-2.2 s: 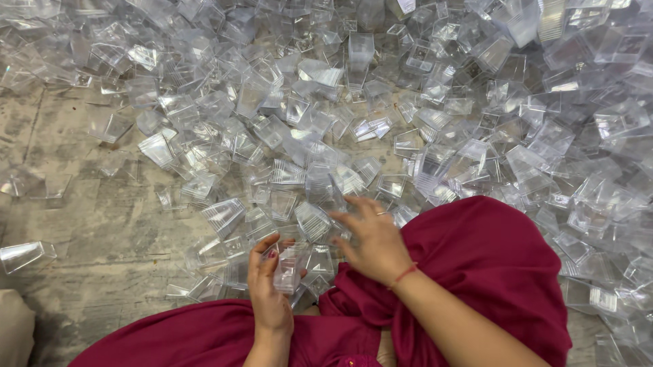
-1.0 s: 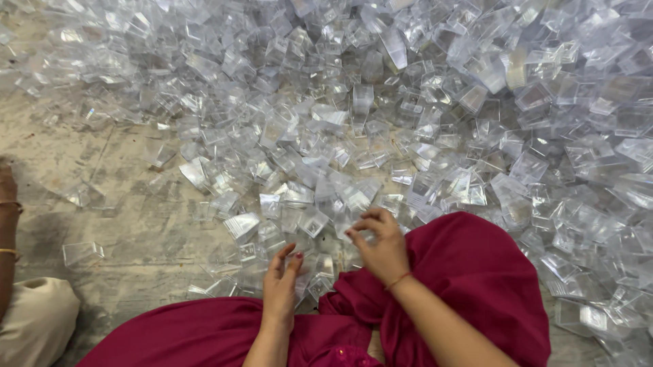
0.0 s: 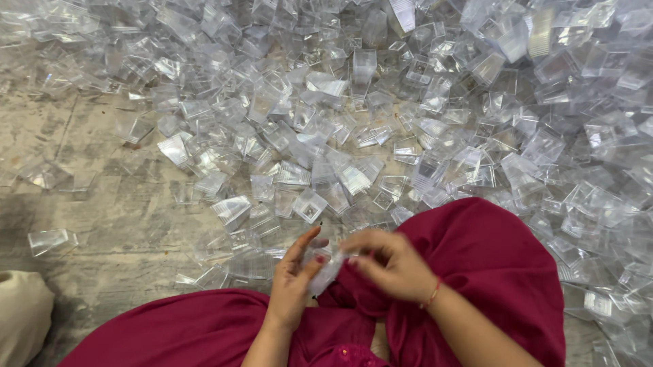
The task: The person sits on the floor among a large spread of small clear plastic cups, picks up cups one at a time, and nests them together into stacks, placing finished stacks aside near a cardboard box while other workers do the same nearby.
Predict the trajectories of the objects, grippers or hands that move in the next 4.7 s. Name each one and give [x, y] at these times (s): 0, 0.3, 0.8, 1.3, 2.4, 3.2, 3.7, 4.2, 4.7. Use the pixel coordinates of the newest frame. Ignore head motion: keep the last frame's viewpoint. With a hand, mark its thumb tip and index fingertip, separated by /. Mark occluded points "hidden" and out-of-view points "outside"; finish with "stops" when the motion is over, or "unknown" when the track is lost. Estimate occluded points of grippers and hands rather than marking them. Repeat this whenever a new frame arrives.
stack of clear plastic cups: [321, 270] [311, 267] [315, 263] [317, 264] [302, 264] [318, 281] [319, 274] [315, 273] [296, 267]
clear square plastic cup: hidden [354, 217] [354, 215] [329, 255] hidden hidden hidden hidden hidden
clear square plastic cup: [354, 178] [354, 178] [354, 178] [354, 178] [368, 181] [328, 236] [330, 237] [348, 238] hidden
left hand: [319, 260]/[314, 228] [294, 245]/[305, 231] [313, 250]/[306, 227] [323, 263]/[308, 227] [290, 245]/[294, 229] [316, 255]/[322, 253] [317, 256]/[323, 243] [308, 255]/[318, 241] [280, 240]/[289, 231]
right hand: [361, 255]/[349, 247] [356, 217]/[360, 197] [360, 213]/[364, 208] [343, 259]/[337, 257] [380, 186]/[379, 177] [343, 222]/[346, 219] [346, 222]/[338, 220] [374, 199]/[373, 185] [335, 250]/[329, 208]

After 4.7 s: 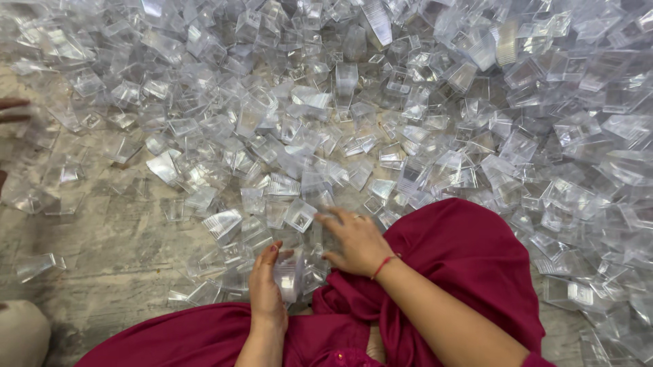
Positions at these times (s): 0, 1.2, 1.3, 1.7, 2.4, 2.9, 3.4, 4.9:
stack of clear plastic cups: [290, 277] [314, 264] [319, 266] [330, 275] [327, 272] [315, 262] [339, 277] [372, 305]
clear square plastic cup: hidden [549, 270] [516, 277] [382, 241] [380, 234] [378, 227] [381, 285] [386, 272]
left hand: [272, 251]/[282, 242] [301, 239]/[304, 230] [307, 239]/[311, 232] [324, 248]/[329, 240] [320, 239]/[316, 224] [327, 248]/[327, 240] [348, 273]/[331, 226] [379, 303]/[390, 256]
right hand: [328, 258]/[320, 217] [583, 252]/[531, 237] [550, 257]/[503, 244] [374, 231]/[367, 206] [332, 189]/[334, 164] [369, 237]/[367, 206] [365, 268]/[356, 240] [398, 298]/[390, 252]

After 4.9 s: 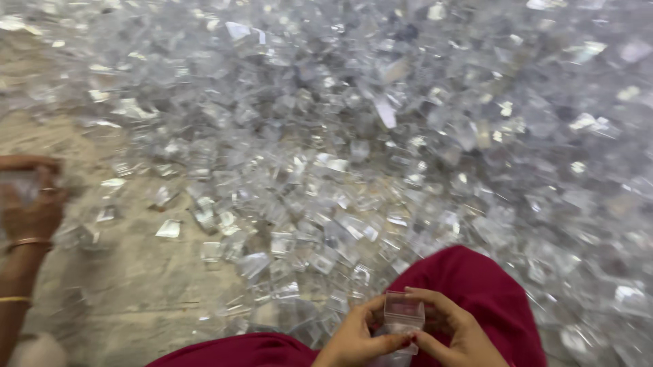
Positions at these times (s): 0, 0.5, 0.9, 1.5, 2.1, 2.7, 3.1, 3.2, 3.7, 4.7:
stack of clear plastic cups: [393, 345] [314, 317] [293, 306] [301, 311] [305, 314] [303, 313] [302, 316] [303, 316] [305, 316] [343, 326]
clear square plastic cup: [404, 313] outside outside hidden hidden hidden hidden hidden hidden hidden
left hand: [401, 340]/[406, 299] [297, 275]/[325, 276] [290, 268]/[310, 273] [297, 274]/[314, 277] [301, 275]/[319, 277] [296, 275]/[316, 278] [297, 277]/[315, 281] [297, 278]/[315, 281] [299, 278]/[317, 280] [314, 301]/[336, 291]
right hand: [416, 339]/[406, 296] outside/[621, 351] outside outside outside outside [500, 354]/[512, 345] [490, 347]/[498, 343] outside [469, 306]/[482, 275]

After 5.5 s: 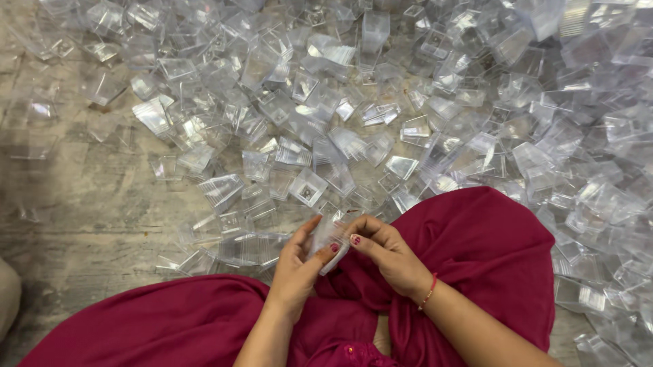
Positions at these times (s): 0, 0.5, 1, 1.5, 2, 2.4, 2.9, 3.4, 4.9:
stack of clear plastic cups: [326, 246] [320, 235] [319, 237] [324, 247] [318, 242] [317, 243] [320, 241] [335, 257] [325, 254]
left hand: [335, 250]/[317, 214] [327, 242]/[319, 218] [328, 242]/[321, 217] [334, 245]/[325, 220] [330, 245]/[326, 219] [327, 240]/[320, 220] [334, 245]/[322, 216] [343, 252]/[339, 221] [341, 257]/[329, 224]
right hand: [354, 240]/[347, 238] [351, 241]/[336, 234] [353, 241]/[337, 229] [350, 245]/[335, 235] [361, 242]/[340, 225] [361, 243]/[339, 223] [357, 244]/[338, 227] [355, 250]/[335, 246] [357, 254]/[345, 242]

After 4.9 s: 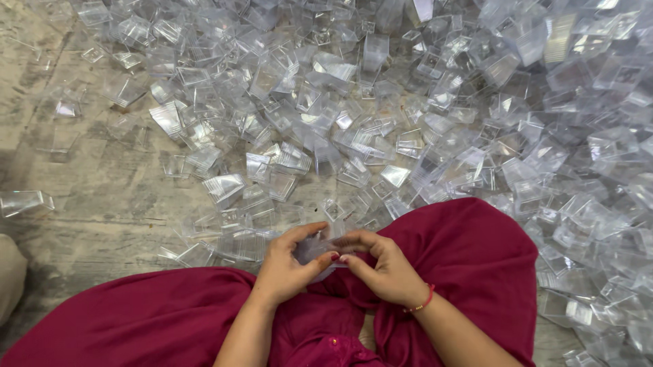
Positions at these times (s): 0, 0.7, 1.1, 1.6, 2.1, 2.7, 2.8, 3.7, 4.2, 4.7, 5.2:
stack of clear plastic cups: [317, 255] [313, 246] [313, 251] [314, 245] [306, 242] [293, 247] [277, 243] outside outside hidden hidden
clear square plastic cup: hidden hidden hidden hidden [363, 267] [387, 253] [382, 250] [387, 223] [393, 222] [385, 239] [367, 305]
left hand: [332, 257]/[323, 227] [325, 252]/[315, 216] [327, 251]/[317, 219] [331, 253]/[317, 217] [323, 249]/[307, 211] [278, 230]/[287, 203] [252, 223]/[278, 204] outside outside outside [305, 293]/[294, 238]
right hand: [349, 256]/[338, 245] [349, 248]/[337, 241] [345, 251]/[334, 248] [344, 253]/[334, 249] [359, 238]/[347, 234] [390, 210]/[377, 211] [388, 206]/[374, 207] [379, 186]/[371, 190] [382, 185]/[374, 190] [372, 207]/[364, 202] [355, 277]/[346, 273]

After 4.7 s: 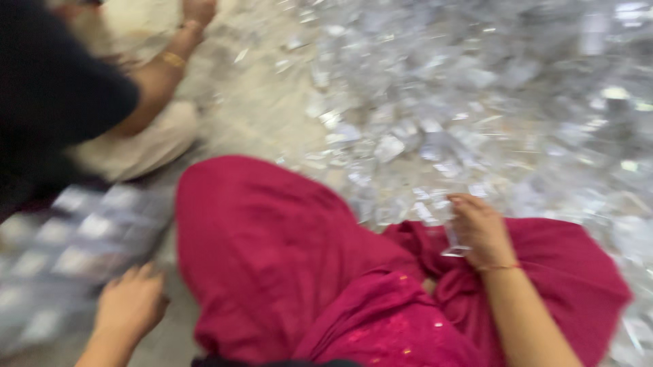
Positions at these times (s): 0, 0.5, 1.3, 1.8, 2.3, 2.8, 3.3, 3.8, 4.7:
clear square plastic cup: [456, 239] [427, 274] [406, 270] [436, 258] outside outside hidden hidden hidden
clear square plastic cup: hidden [394, 226] [416, 241] [399, 246] [358, 211] [357, 213] [367, 218] [348, 203] [350, 225]
left hand: [164, 295]/[159, 282] [383, 235]/[387, 192] [391, 287]/[406, 256] [395, 268]/[403, 242] [351, 206]/[353, 193] [350, 204]/[354, 202] [363, 208]/[368, 198] [347, 193]/[360, 177] [348, 200]/[359, 197]
right hand: [457, 205]/[449, 199] [425, 247]/[419, 240] [464, 206]/[419, 197] [426, 271]/[452, 235] outside outside outside outside outside

